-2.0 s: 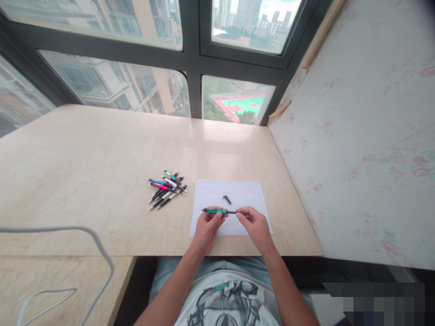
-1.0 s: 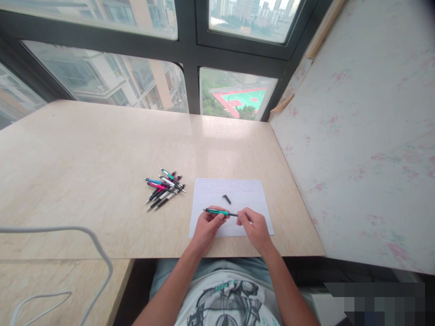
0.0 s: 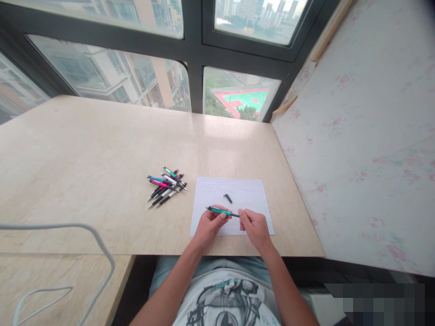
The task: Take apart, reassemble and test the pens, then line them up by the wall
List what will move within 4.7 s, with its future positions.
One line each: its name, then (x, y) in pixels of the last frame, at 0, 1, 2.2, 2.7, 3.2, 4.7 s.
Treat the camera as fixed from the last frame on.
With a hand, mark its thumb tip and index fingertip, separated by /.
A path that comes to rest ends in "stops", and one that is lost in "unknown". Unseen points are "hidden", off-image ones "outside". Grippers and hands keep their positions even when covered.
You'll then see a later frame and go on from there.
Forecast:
black pen grip sleeve: (229, 199) (245, 205) (232, 211) (230, 209) (232, 209) (235, 212)
small metal pen tip: (225, 196) (225, 196) (225, 195) (243, 208) (244, 210) (242, 213)
right hand: (241, 211)/(242, 229) (248, 209)/(248, 208) (227, 201)/(223, 194) (245, 209)/(244, 207) (245, 212)/(244, 210) (244, 209)/(240, 221)

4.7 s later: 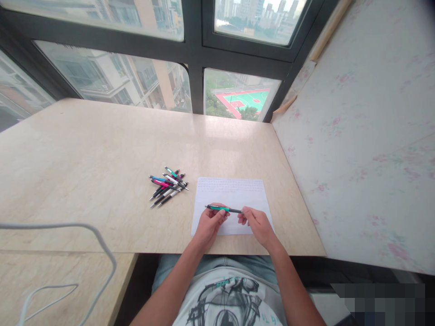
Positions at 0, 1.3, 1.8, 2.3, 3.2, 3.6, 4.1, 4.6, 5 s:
green and black pen: (224, 209) (226, 212) (247, 206) (256, 203) (260, 202) stops
black pen grip sleeve: (235, 211) (235, 220) hidden hidden hidden hidden hidden hidden hidden
right hand: (245, 208)/(240, 220) (238, 217)/(233, 212) (245, 214)/(254, 191) (254, 209)/(272, 189) (259, 206)/(274, 189) stops

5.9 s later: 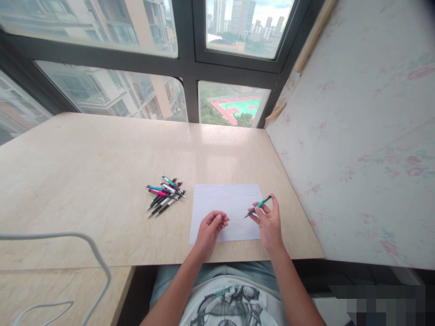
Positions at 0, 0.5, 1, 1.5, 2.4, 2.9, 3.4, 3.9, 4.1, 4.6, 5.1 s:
green and black pen: (259, 206) (260, 206) (259, 205) (260, 205) (252, 200) (249, 200) stops
right hand: (259, 208)/(272, 195) (259, 208)/(273, 196) (258, 208)/(272, 195) (259, 208)/(275, 196) (240, 190)/(236, 193) (237, 192)/(239, 201) stops

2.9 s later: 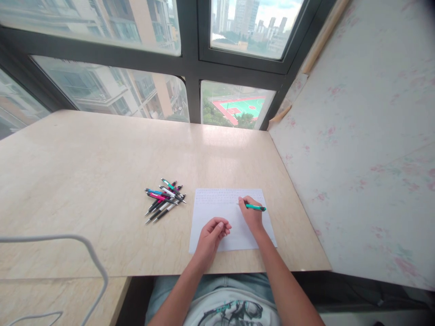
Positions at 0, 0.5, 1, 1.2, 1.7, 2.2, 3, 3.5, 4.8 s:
green and black pen: (253, 206) (254, 205) (252, 205) (252, 204) (252, 205) (252, 204) (261, 203) (254, 211) (254, 219)
right hand: (240, 198)/(242, 208) (242, 196)/(244, 205) (241, 197)/(244, 207) (241, 197)/(244, 206) (241, 197)/(245, 206) (242, 197)/(245, 206) (249, 195)/(251, 204) (248, 208)/(250, 198) (252, 213)/(257, 201)

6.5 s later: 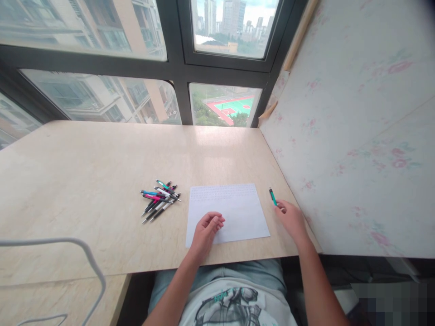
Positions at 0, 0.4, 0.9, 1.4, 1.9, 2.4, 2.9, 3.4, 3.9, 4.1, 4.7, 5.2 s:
green and black pen: (276, 203) (292, 205) (292, 204) (293, 203) (293, 203) (296, 203) (297, 203) (294, 200) (295, 199) (297, 202) stops
left hand: (218, 218)/(220, 217) (217, 218)/(220, 217) (218, 218)/(220, 216) (217, 218)/(220, 217) (217, 218)/(220, 217) (218, 218)/(220, 217) (218, 220)/(219, 217) (217, 220)/(219, 217) (217, 218)/(220, 217) (218, 220)/(219, 218) (161, 212)/(163, 206) (162, 204)/(169, 201)
right hand: (275, 207)/(274, 204) (290, 206)/(292, 207) (296, 209)/(296, 207) (297, 209)/(298, 208) (298, 209)/(298, 208) (300, 210)/(300, 208) (300, 208)/(300, 205) (295, 207)/(295, 201) (295, 207)/(295, 201) (292, 208)/(292, 202) (272, 207)/(270, 204) (272, 207)/(270, 203)

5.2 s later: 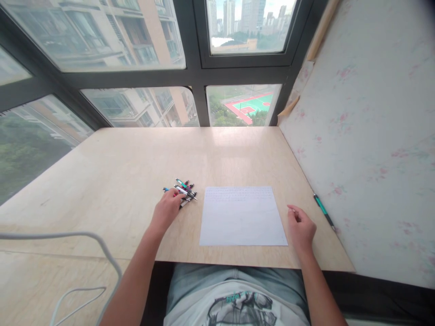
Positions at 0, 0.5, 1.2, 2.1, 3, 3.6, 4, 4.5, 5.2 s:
pink and black pen: (175, 196) (193, 205) (226, 222) (225, 216) (227, 215) (227, 215) (228, 217) (226, 218) (223, 217)
left hand: (180, 201)/(186, 198) (179, 200)/(183, 198) (230, 226)/(238, 221) (233, 220)/(234, 216) (237, 218)/(240, 219) (237, 218)/(236, 216) (236, 219)/(237, 216) (235, 221)/(235, 216) (230, 218)/(230, 215)
right hand: (290, 212)/(288, 207) (290, 211)/(288, 207) (259, 216)/(254, 214) (246, 219)/(245, 233) (247, 218)/(248, 232) (246, 221)/(243, 220) (248, 219)/(246, 220) (247, 219)/(245, 220) (249, 219)/(249, 218)

